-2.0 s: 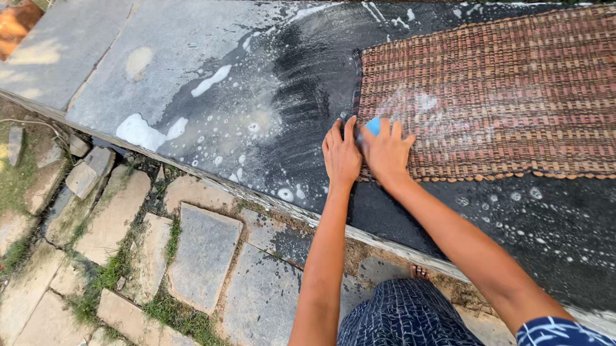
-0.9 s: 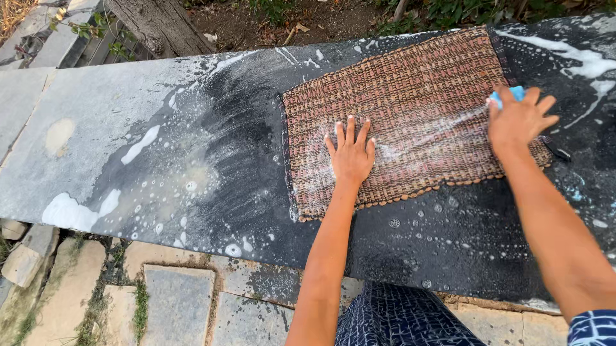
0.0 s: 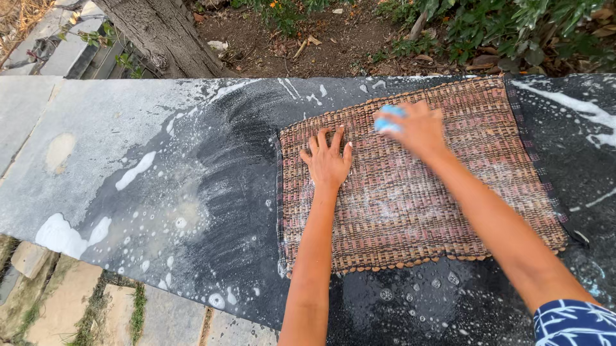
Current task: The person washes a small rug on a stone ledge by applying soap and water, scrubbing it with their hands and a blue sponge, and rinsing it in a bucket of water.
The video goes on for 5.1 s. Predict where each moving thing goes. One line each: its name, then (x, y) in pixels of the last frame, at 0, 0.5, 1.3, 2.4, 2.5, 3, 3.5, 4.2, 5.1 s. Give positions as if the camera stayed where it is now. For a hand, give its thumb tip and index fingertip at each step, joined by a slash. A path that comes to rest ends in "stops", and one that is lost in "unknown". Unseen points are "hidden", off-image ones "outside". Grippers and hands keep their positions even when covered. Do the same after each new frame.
blue soap bar: (389, 119) (378, 108) (315, 179) (606, 203) stops
left hand: (348, 144)/(340, 126) (338, 143)/(324, 129) (298, 166)/(283, 152) (372, 174)/(369, 152) (369, 174)/(365, 152) (368, 173)/(363, 151) (358, 147)/(348, 129) (368, 145)/(357, 124) (351, 133)/(345, 115)
right hand: (389, 131)/(385, 117) (374, 125)/(373, 109) (318, 190)/(310, 175) (418, 221)/(422, 191) (462, 205)/(478, 176) (419, 188)/(431, 161) (395, 184)/(394, 157) (444, 122)/(450, 99) (394, 113)/(394, 94)

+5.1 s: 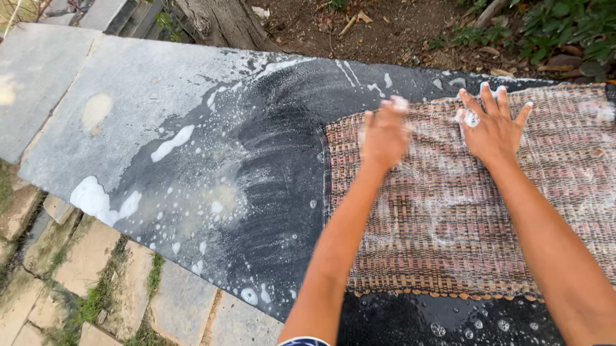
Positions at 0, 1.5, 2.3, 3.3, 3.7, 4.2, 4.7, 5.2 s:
small woven pink-brown rug: (472, 197) (472, 197) (472, 197) (472, 197) (472, 197) (472, 197) (472, 197) (486, 201)
left hand: (407, 132)/(403, 110) (370, 188)/(348, 166) (424, 243)/(405, 213) (400, 220)/(375, 198) (392, 200)/(377, 177) (401, 173)/(385, 155) (415, 153)/(407, 136) (380, 124)/(348, 117)
right hand: (461, 114)/(463, 92) (449, 152)/(456, 127) (472, 232)/(487, 203) (494, 220)/(519, 195) (491, 197)/(511, 168) (477, 164)/(488, 140) (448, 148)/(447, 118) (493, 105)/(526, 85)

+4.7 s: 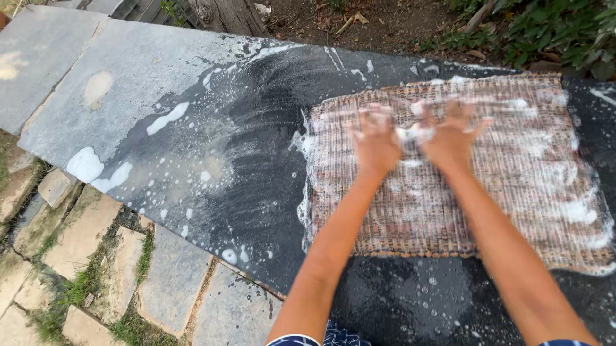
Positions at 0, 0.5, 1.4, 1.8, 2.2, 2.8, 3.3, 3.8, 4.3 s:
small woven pink-brown rug: (450, 173) (451, 171) (406, 34) (392, 155) (395, 176) (406, 168) (416, 172) (422, 166) (414, 164)
left hand: (393, 132)/(386, 118) (360, 104)/(332, 98) (344, 41)/(341, 17) (342, 185)/(351, 176) (317, 196)/(322, 186) (422, 190)/(414, 164) (419, 165)/(423, 145) (439, 205)/(444, 168) (405, 133)/(402, 109)
right hand: (423, 129)/(423, 101) (465, 91)/(496, 74) unknown

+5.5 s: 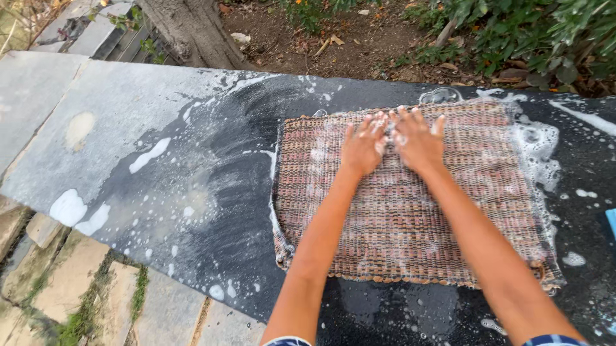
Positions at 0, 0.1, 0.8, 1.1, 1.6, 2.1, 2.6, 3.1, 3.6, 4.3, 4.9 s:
small woven pink-brown rug: (406, 195) (406, 195) (406, 195) (406, 195) (406, 195) (406, 195) (396, 196) (390, 151) (400, 151) (388, 161) (378, 122)
left hand: (375, 137)/(373, 116) (338, 134)/(334, 117) (356, 169)/(344, 150) (311, 175)/(296, 161) (314, 220)/(296, 200) (313, 249)/(291, 227) (297, 252)/(276, 227) (398, 234)/(374, 199) (420, 216)/(387, 197) (419, 166)/(416, 132) (384, 162)/(357, 155)
right hand: (401, 130)/(402, 110) (403, 128)/(407, 109) (363, 153)/(363, 131) (353, 182)/(352, 159) (349, 211)/(351, 184) (359, 241)/(366, 214) (479, 245)/(513, 217) (404, 226)/(414, 202) (421, 216)/(428, 194) (373, 189)/(426, 129) (379, 106)/(424, 71)

